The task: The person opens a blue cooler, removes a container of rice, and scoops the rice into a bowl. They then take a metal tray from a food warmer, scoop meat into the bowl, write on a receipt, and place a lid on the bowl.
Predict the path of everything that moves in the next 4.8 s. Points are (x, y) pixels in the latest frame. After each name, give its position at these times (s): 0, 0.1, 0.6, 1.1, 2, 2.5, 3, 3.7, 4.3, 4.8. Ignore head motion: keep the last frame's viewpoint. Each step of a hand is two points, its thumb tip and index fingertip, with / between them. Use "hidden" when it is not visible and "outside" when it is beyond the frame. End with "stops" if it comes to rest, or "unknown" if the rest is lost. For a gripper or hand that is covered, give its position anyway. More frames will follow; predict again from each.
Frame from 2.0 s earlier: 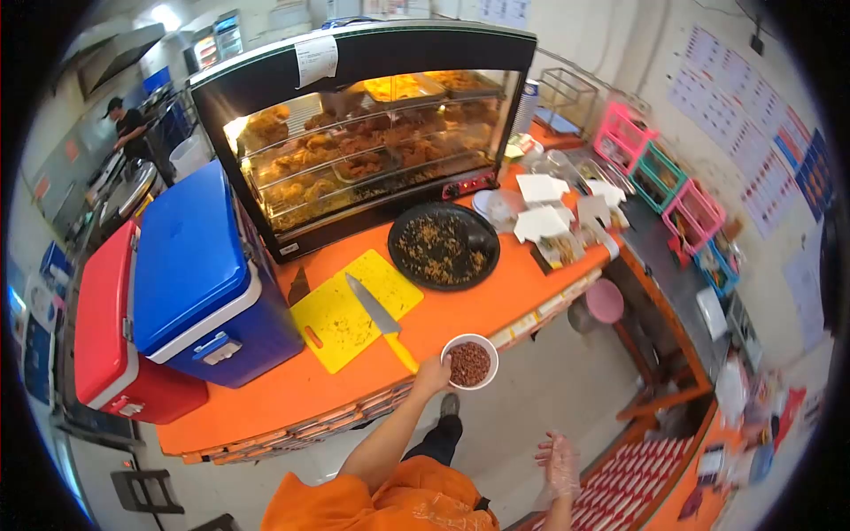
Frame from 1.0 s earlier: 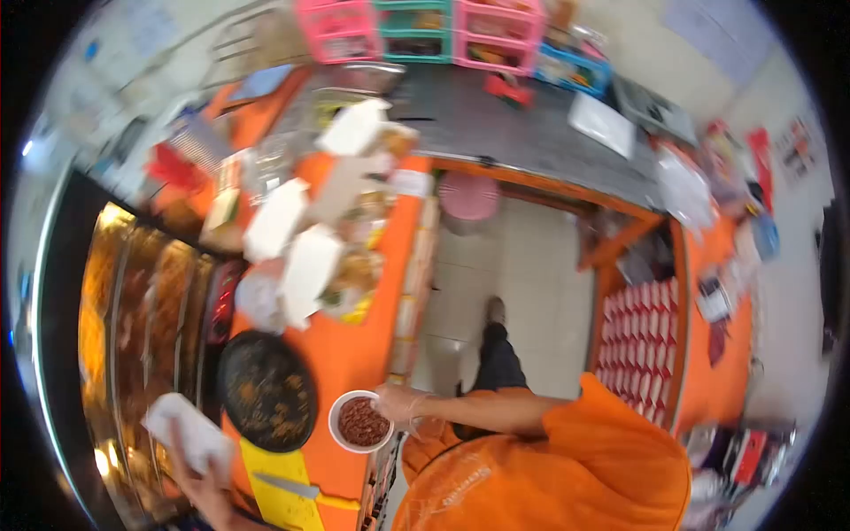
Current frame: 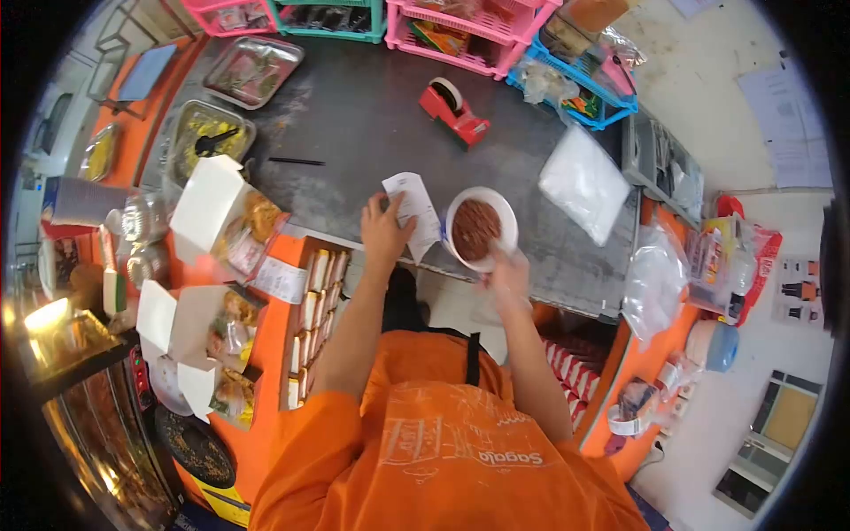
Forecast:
paper bowl of red rice: (479, 227) (449, 175) (415, 172) stops
left hand: (411, 221)/(399, 192) (413, 220)/(394, 189) (427, 254)/(401, 223) (523, 297)/(507, 302) (380, 366)/(377, 369) (334, 405)/(341, 411) (314, 446)/(327, 447) (342, 449)/(351, 447) (360, 448)/(373, 446) (358, 444)/(373, 442)
right hand: (491, 242)/(489, 247) (467, 188)/(461, 195) (469, 196)/(466, 205) (508, 219)/(486, 189) (486, 200)/(479, 205) (304, 263)/(305, 262) (109, 266)/(114, 259) (116, 255)/(119, 245) (113, 259)/(114, 256) (114, 258)/(116, 254)

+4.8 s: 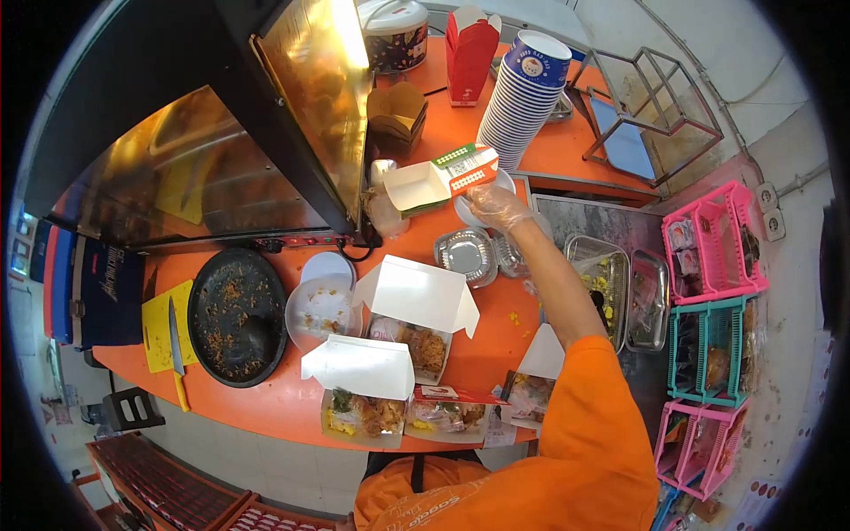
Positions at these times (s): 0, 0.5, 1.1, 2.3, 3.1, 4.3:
white divided bowl insert: hidden hidden (475, 177) (594, 482) (590, 480) (606, 492)
green and orange carton: (438, 179) (435, 176) (420, 172) stops
left hand: (351, 507)/(358, 515) (313, 422)/(314, 430) (448, 253)/(445, 210) (510, 510)/(516, 498) unknown
right hand: (472, 201)/(474, 201) (470, 202)/(464, 196) (477, 186)/(476, 185) (597, 480)/(598, 476) (591, 482)/(590, 476) (633, 512)/(634, 508)

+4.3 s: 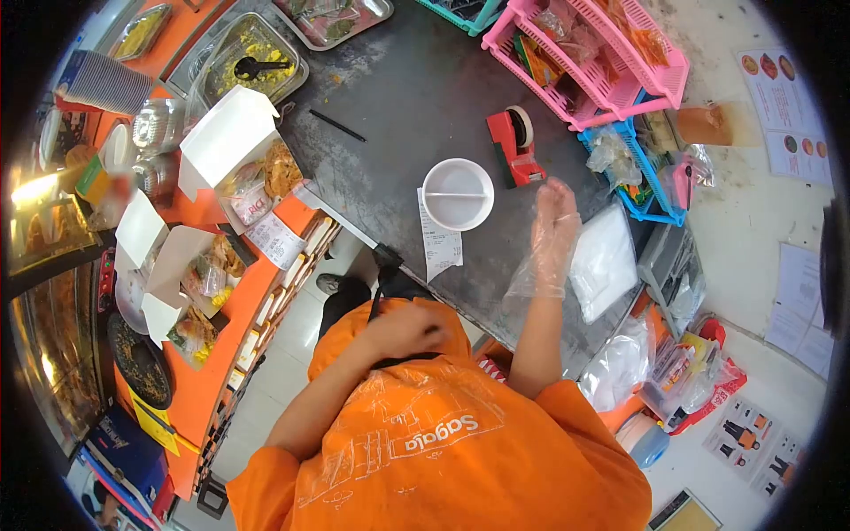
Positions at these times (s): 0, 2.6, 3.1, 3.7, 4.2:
paper bowl of red rice: (457, 196) (487, 212) (212, 220) (108, 300) (109, 297)
white paper receipt: (440, 243) (446, 228) (100, 358) (119, 408) (147, 420)
white divided bowl insert: (458, 194) (498, 225) (207, 227) (103, 302) (105, 297)
clear plastic tub: (133, 299) (133, 299) (133, 299) (129, 388) (134, 392)
left hand: (441, 334)/(434, 331) (427, 251)/(425, 243) (120, 356)/(120, 355) (126, 412)/(132, 413) (143, 419)/(151, 419)
right hand: (545, 189)/(552, 183) (481, 248)/(482, 237) (235, 239)/(247, 211) (108, 292)/(112, 284) (120, 297)/(123, 291)

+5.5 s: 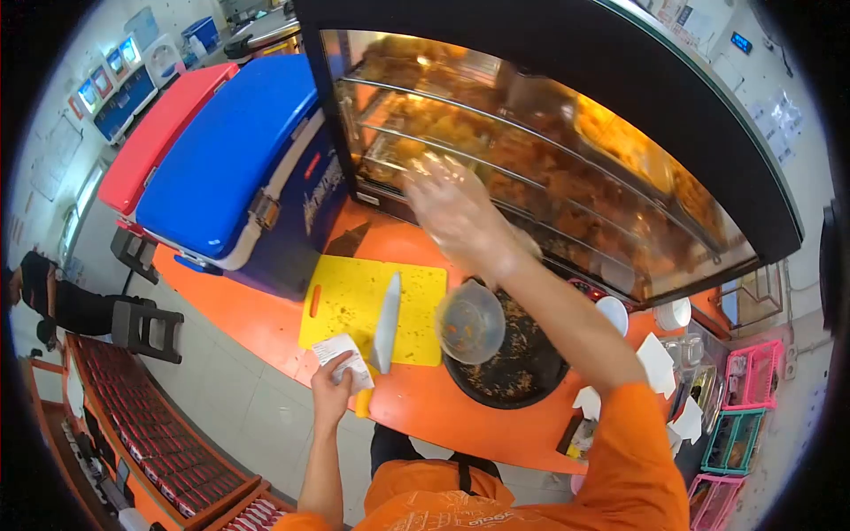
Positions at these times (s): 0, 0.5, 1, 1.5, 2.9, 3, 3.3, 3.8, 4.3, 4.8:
white paper receipt: (344, 362) (315, 350) (379, 231) (387, 236) (411, 235) (390, 268) (370, 335) (411, 391) (495, 477) (540, 493)
sliding glass warmer door: (425, 126) (408, 107) (589, 172) (618, 192) stops
steel pan of meat: (538, 100) (538, 100) (538, 100) (519, 96) (497, 173) (471, 217) (442, 285) (479, 378) (557, 450) (589, 489)
black ladle: hidden hidden hidden hidden (476, 140) (454, 217) (451, 286) (484, 410) (569, 505) (601, 503)
left hand: (347, 373)/(349, 357) (309, 346)/(316, 341) (370, 219)/(388, 227) (376, 206)/(392, 209) (424, 168)/(446, 160) (406, 219)/(422, 204) (385, 303)/(396, 280) (431, 389)/(439, 369) (513, 467)/(517, 445) (553, 501)/(555, 480)
right hand: (432, 209)/(417, 178) (361, 136)/(363, 129) (507, 80)/(513, 92) (532, 64)/(531, 67) (509, 227)/(516, 230) (518, 241)/(523, 254) (484, 237)/(515, 234) (493, 408)/(498, 398) (567, 516)/(572, 509) (606, 501)/(599, 499)

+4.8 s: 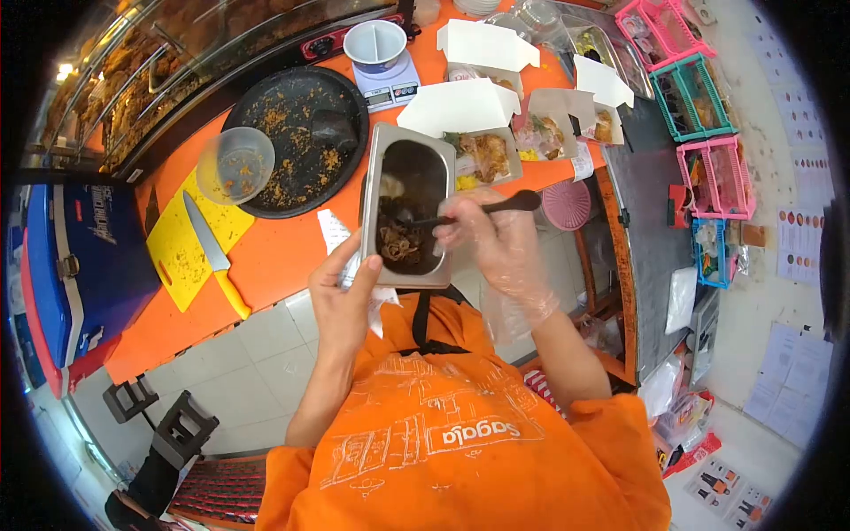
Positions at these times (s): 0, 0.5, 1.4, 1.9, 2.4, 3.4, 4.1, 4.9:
white paper receipt: (348, 259) (334, 288) (315, 274) (362, 264) (325, 241) hidden hidden hidden
steel pan of meat: (408, 207) (404, 235) (398, 216) (381, 202) (377, 204) (357, 209) stops
black ladle: (458, 215) (471, 244) (471, 278) (406, 234) (404, 219) (400, 211) (376, 217) (395, 210)
left hand: (377, 257)/(367, 229) (361, 303)/(349, 270) (336, 321)/(328, 285) (359, 239)/(361, 223) (305, 231)/(301, 212) (339, 238)/(336, 226) (331, 229)/(324, 220) (330, 231)/(326, 223)
right hand: (460, 207)/(450, 211) (524, 226)/(506, 232) (527, 293)/(518, 281) (403, 231)/(402, 230) (401, 210)/(399, 212) (412, 196)/(405, 201) (373, 218)/(373, 213) (402, 201)/(398, 204)

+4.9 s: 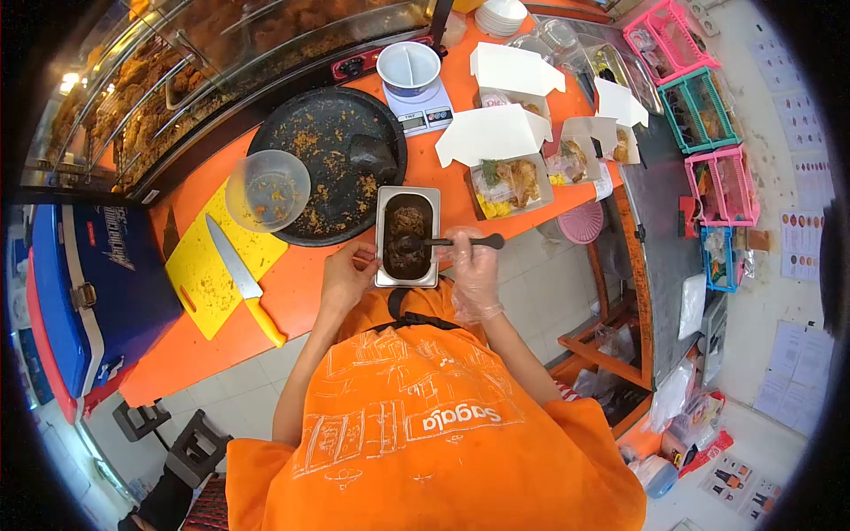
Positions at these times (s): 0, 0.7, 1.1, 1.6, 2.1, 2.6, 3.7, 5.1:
steel pan of meat: (408, 236) (407, 237) (406, 237) (406, 236) (406, 236) (406, 236) (406, 236) (424, 229)
black ladle: (448, 242) (436, 258) (444, 250) (446, 255) (448, 256) (442, 256) hidden (455, 242)
right hand: (456, 234)/(450, 236) (436, 252)/(432, 252) (465, 234)/(457, 241) (464, 242)/(452, 247) (465, 247)/(452, 250) (445, 248)/(436, 251) (451, 243)/(444, 251) (456, 229)/(446, 234)

